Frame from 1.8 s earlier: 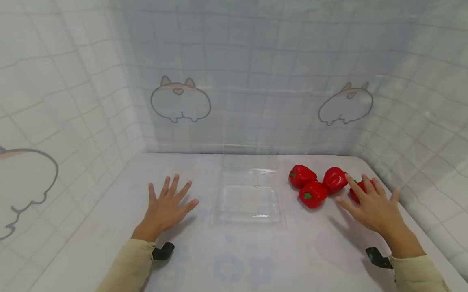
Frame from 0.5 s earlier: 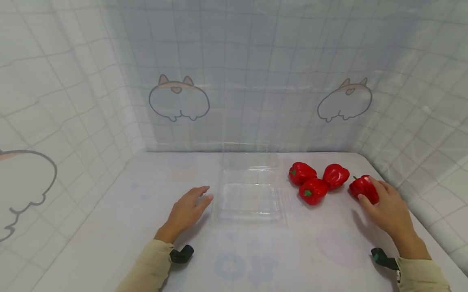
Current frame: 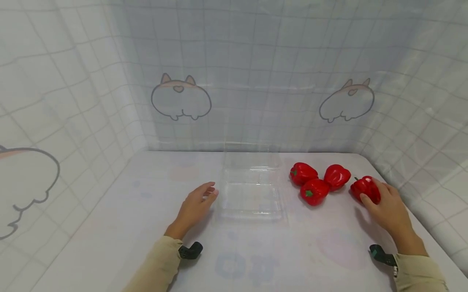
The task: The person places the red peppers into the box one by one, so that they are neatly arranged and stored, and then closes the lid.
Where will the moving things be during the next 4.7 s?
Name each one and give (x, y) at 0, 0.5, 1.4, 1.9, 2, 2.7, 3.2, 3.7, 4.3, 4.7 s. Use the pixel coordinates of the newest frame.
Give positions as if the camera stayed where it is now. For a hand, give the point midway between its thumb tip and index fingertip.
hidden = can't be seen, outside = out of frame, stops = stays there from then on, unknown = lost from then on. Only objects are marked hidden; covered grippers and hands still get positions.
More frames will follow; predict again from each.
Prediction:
red bell pepper: (365, 190) (365, 189) (368, 191) (369, 189) (368, 188) (362, 185) (360, 184) (356, 180) (338, 173) (328, 170)
right hand: (365, 190) (366, 187) (371, 188) (377, 185) (376, 184) (371, 179) (371, 180) (368, 177) (344, 171) (332, 169)

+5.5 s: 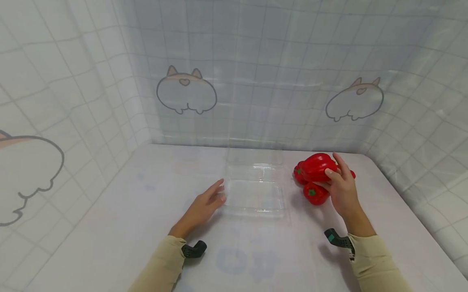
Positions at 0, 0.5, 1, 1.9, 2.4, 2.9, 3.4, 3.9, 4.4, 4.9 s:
red bell pepper: (319, 167) (308, 166) (299, 165) (287, 168) (280, 169) (275, 171) (267, 173) (259, 174) (252, 178) (249, 180)
right hand: (325, 160) (311, 161) (300, 160) (286, 161) (280, 164) (276, 168) (267, 169) (259, 171) (252, 175) (248, 176)

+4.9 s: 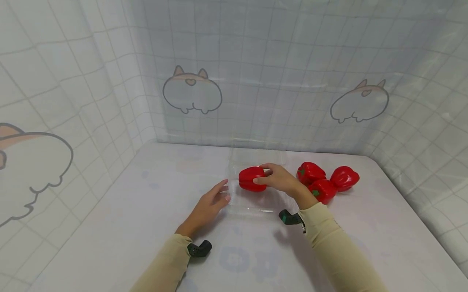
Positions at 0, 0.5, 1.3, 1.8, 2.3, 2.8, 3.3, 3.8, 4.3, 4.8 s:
right hand: (252, 176) (250, 177) (246, 177) (243, 178) (243, 178) (244, 177) (253, 174) (272, 169) (304, 168) (323, 174)

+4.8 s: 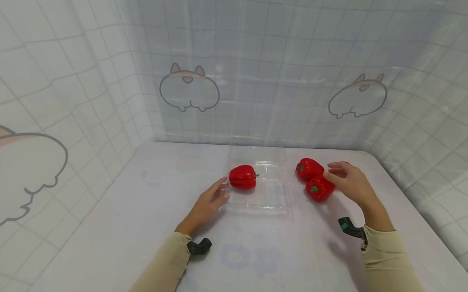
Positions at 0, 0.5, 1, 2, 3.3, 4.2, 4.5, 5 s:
red bell pepper: (320, 188) (320, 188) (319, 188) (319, 188) (322, 181) (316, 172) (314, 171) (308, 164)
right hand: (322, 170) (320, 178) (318, 181) (315, 183) (319, 173) (316, 167) (313, 167) (306, 164)

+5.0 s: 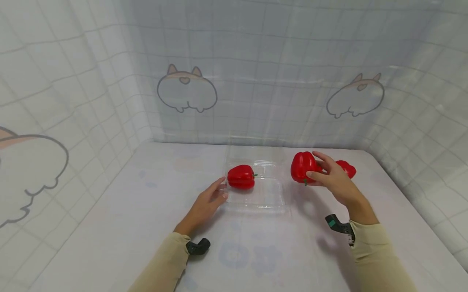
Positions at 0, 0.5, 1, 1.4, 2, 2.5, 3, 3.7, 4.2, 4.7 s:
red bell pepper: (305, 167) (295, 164) (285, 164) (279, 166) (273, 172) (271, 176) (270, 178) stops
right hand: (304, 164) (293, 162) (284, 163) (278, 164) (269, 171) (267, 177) stops

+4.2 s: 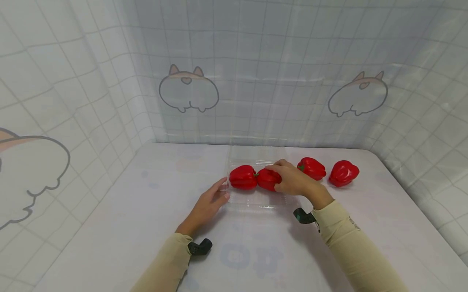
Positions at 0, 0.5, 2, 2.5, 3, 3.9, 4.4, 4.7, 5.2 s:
red bell pepper: (312, 169) (312, 169) (312, 169) (312, 169) (308, 169) (307, 168) (306, 164) (305, 164) (302, 163)
right hand: (265, 181) (267, 178) (293, 164) (308, 162) (304, 167) (302, 168) (306, 159) stops

